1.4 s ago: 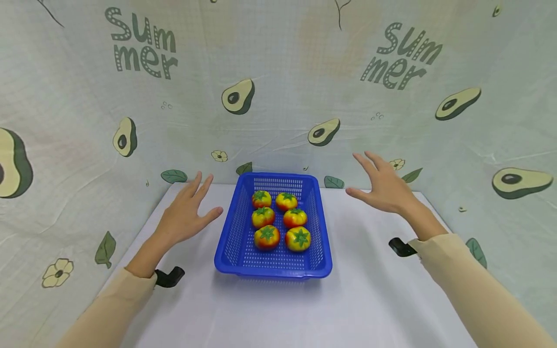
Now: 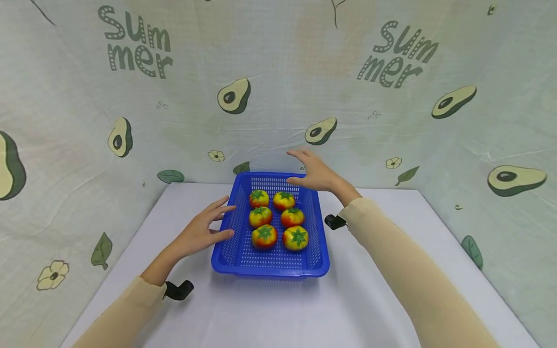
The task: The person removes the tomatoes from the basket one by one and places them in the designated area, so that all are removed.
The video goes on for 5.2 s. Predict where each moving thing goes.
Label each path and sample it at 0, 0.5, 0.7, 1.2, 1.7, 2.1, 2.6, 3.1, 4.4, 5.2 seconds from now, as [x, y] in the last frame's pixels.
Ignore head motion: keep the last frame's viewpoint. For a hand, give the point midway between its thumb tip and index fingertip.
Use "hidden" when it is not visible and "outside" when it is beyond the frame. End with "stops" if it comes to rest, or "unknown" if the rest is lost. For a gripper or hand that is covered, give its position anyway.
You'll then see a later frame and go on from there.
red and yellow tomato: [259, 199] [259, 199] [259, 199] [259, 199] [259, 199] [259, 199] [257, 199] [259, 197] [271, 185] [302, 188]
right hand: [289, 166] [275, 177] [269, 180] [262, 187] [257, 192] [254, 194] [252, 197] [254, 198] [267, 186] [301, 190]

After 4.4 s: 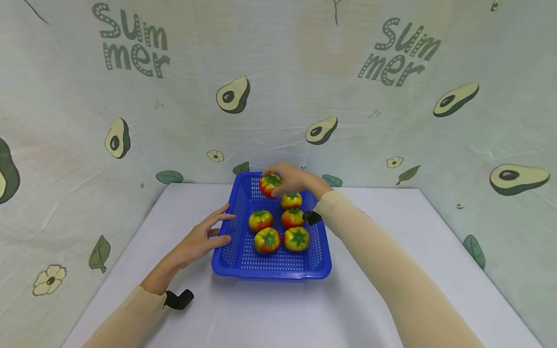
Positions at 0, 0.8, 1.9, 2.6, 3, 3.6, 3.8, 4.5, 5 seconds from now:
red and yellow tomato: [272, 186] [303, 189] [340, 191] [342, 200] [340, 204] [339, 208] stops
right hand: [267, 186] [302, 191] [341, 193] [343, 202] [342, 205] stops

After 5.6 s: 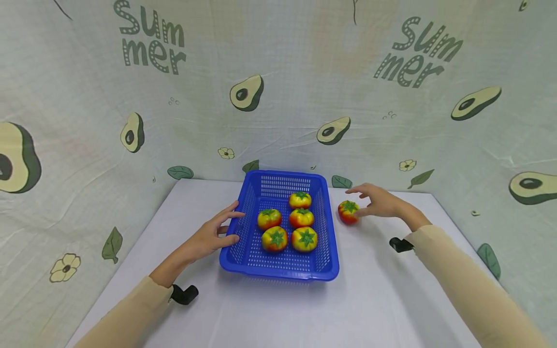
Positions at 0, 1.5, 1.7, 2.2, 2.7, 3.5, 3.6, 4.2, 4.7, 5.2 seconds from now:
right hand: [354, 205] [308, 184] [305, 185] [300, 191] [299, 194] [298, 203] [298, 204] [295, 207] [295, 205] [297, 193]

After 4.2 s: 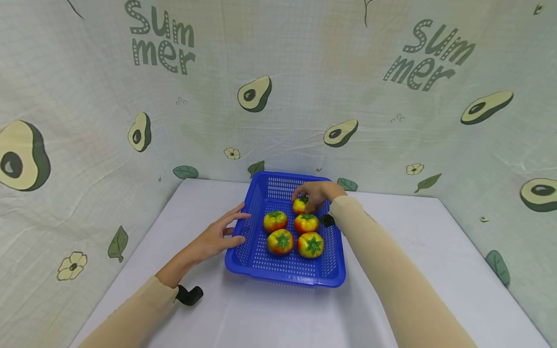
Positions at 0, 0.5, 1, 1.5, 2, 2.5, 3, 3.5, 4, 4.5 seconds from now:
red and yellow tomato: [303, 206] [303, 206] [306, 193] [325, 194] [354, 196] [369, 196] [380, 200] [387, 205] [388, 211] [385, 216]
right hand: [301, 209] [301, 207] [303, 195] [323, 196] [352, 199] [368, 199] [379, 203] [385, 207] [387, 213] [383, 218]

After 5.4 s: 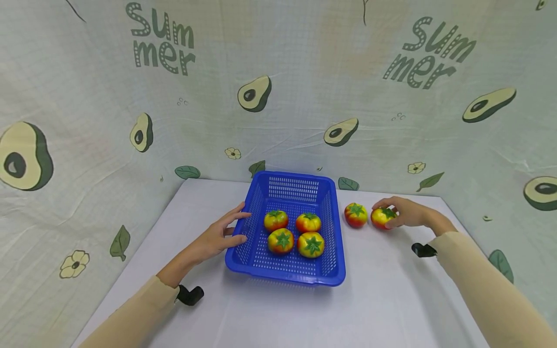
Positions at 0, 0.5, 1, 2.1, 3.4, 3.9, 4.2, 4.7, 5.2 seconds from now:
right hand: [383, 220] [382, 220] [383, 221] [386, 215] [346, 194] [320, 195] [303, 196] [281, 200] [277, 202]

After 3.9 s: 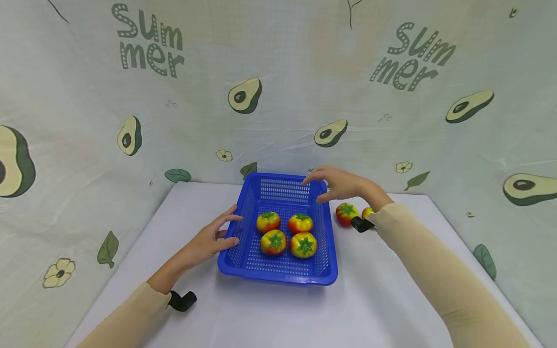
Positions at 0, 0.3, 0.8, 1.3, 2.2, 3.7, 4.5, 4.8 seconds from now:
right hand: [312, 195] [295, 197] [273, 201] [269, 204] [263, 212] [260, 225] stops

